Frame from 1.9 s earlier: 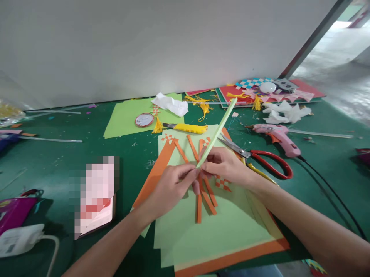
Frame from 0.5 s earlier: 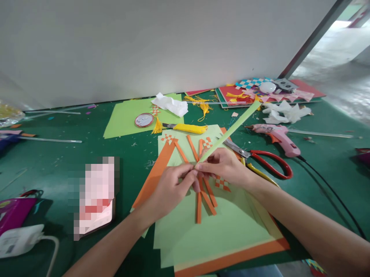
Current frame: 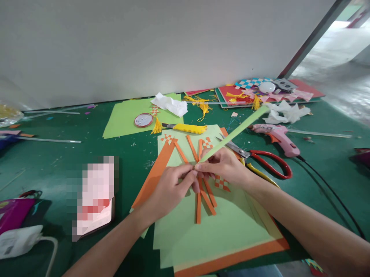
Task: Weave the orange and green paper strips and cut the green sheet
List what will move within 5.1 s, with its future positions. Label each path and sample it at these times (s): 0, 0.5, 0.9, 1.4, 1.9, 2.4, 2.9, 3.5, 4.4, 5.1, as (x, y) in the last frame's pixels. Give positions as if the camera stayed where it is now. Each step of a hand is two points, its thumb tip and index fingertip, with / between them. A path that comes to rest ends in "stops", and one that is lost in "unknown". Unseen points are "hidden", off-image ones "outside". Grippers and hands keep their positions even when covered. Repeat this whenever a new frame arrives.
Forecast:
narrow light green paper strip: (230, 137) (220, 139) (215, 144) (205, 155) (198, 166) (195, 168) (193, 174) (188, 182) (172, 203) (192, 215)
right hand: (194, 169)/(202, 176) (198, 164)/(208, 171) (196, 167)/(205, 174) (195, 168)/(204, 175) (197, 166)/(206, 172) (196, 169)/(203, 174) (205, 166)/(207, 170) (205, 169)/(204, 170) (214, 154)/(214, 155) (196, 163)/(202, 165)

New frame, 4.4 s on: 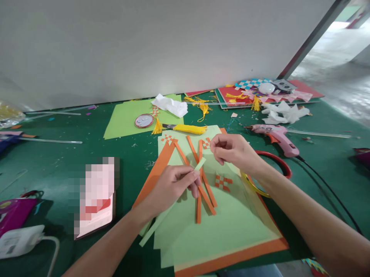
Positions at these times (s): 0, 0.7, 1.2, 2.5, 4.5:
narrow light green paper strip: (173, 202) (192, 215) (192, 216) (185, 219) (182, 231)
left hand: (200, 172)/(199, 191) (202, 171)/(204, 188) (200, 172)/(204, 184) (198, 171)/(203, 184) (196, 178)/(197, 184)
right hand: (214, 154)/(214, 155) (196, 163)/(202, 166) (196, 165)/(206, 170) (195, 165)/(201, 170) (127, 160)/(86, 153)

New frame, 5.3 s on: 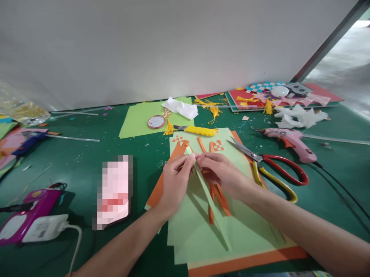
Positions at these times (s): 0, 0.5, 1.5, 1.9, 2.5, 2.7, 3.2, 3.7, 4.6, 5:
narrow light green paper strip: (205, 189) (206, 190) (197, 168) (189, 159) (186, 152) (175, 145) (188, 148) (211, 159) (210, 164) (207, 172)
left hand: (194, 157)/(193, 173) (193, 155)/(199, 162) (189, 149)/(189, 164) (191, 151)/(186, 167) (196, 153)/(191, 168) (189, 149)/(186, 166) (198, 155)/(192, 171) (218, 178)/(207, 192) (213, 172)/(212, 185) (210, 171)/(212, 183)
right hand: (197, 162)/(202, 169) (197, 167)/(201, 172) (202, 171)/(205, 177) (202, 171)/(205, 177) (204, 169)/(207, 175) (203, 169)/(205, 174) (208, 160)/(211, 165) (206, 167)/(216, 173) (208, 167)/(217, 170) (209, 166)/(218, 169)

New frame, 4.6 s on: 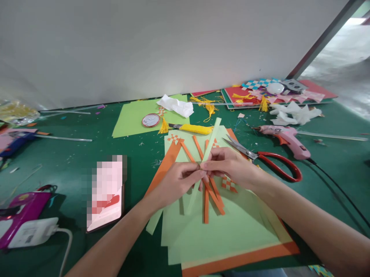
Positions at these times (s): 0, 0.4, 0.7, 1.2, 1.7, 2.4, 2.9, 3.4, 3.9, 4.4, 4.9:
narrow light green paper strip: (203, 163) (201, 172) (199, 172) (194, 181) (191, 178) (186, 183) (181, 185) (186, 179) (274, 120) (210, 188) (210, 195)
light green paper strip: (154, 221) (154, 221) (154, 221) (154, 221) (154, 221) (154, 221) (154, 221) (154, 221) (154, 221) (154, 221) (164, 206)
left hand: (207, 171)/(206, 184) (203, 170)/(206, 182) (201, 170)/(203, 184) (204, 168)/(203, 179) (205, 168)/(203, 178) (204, 168)/(201, 183) (204, 168)/(201, 181) (201, 165)/(201, 178) (188, 153)/(192, 165) (182, 161)/(182, 157) (175, 158)/(180, 153)
right hand: (202, 166)/(211, 169) (202, 165)/(212, 168) (202, 162)/(211, 166) (200, 163)/(207, 170) (201, 166)/(209, 170) (204, 163)/(213, 168) (204, 162)/(214, 167) (222, 138)/(233, 146) (324, 96)/(322, 107) (217, 142)/(219, 140) (197, 170)/(193, 173)

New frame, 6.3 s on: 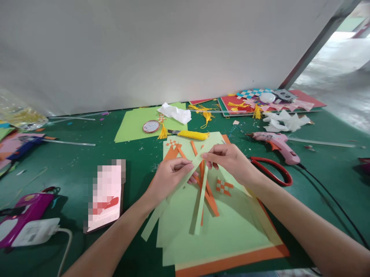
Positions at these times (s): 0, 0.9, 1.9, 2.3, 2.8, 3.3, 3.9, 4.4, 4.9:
light green paper strip: (184, 180) (203, 167) (197, 169) (193, 170) (191, 172) (188, 174) (190, 171) (193, 166) (194, 166)
left hand: (195, 165)/(195, 172) (200, 174)/(199, 179) (201, 171)/(201, 176) (201, 172)/(201, 177) (203, 172)/(198, 174) (199, 170)/(194, 182) (199, 170)/(196, 180) (198, 167)/(197, 181) (199, 169)/(198, 183)
right hand: (201, 156)/(207, 166) (213, 139)/(214, 151) (200, 162)/(201, 165) (194, 163)/(199, 169) (194, 162)/(201, 170) (200, 156)/(207, 165) (196, 160)/(201, 165) (195, 161)/(197, 167) (194, 160)/(201, 170)

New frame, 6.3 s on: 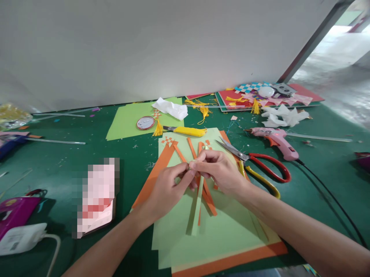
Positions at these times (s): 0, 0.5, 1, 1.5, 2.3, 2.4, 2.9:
right hand: (191, 164)/(199, 171) (192, 164)/(201, 171) (193, 161)/(198, 167) (197, 155)/(206, 163) (193, 164)/(202, 171) (193, 163)/(202, 170) (198, 155)/(208, 163)

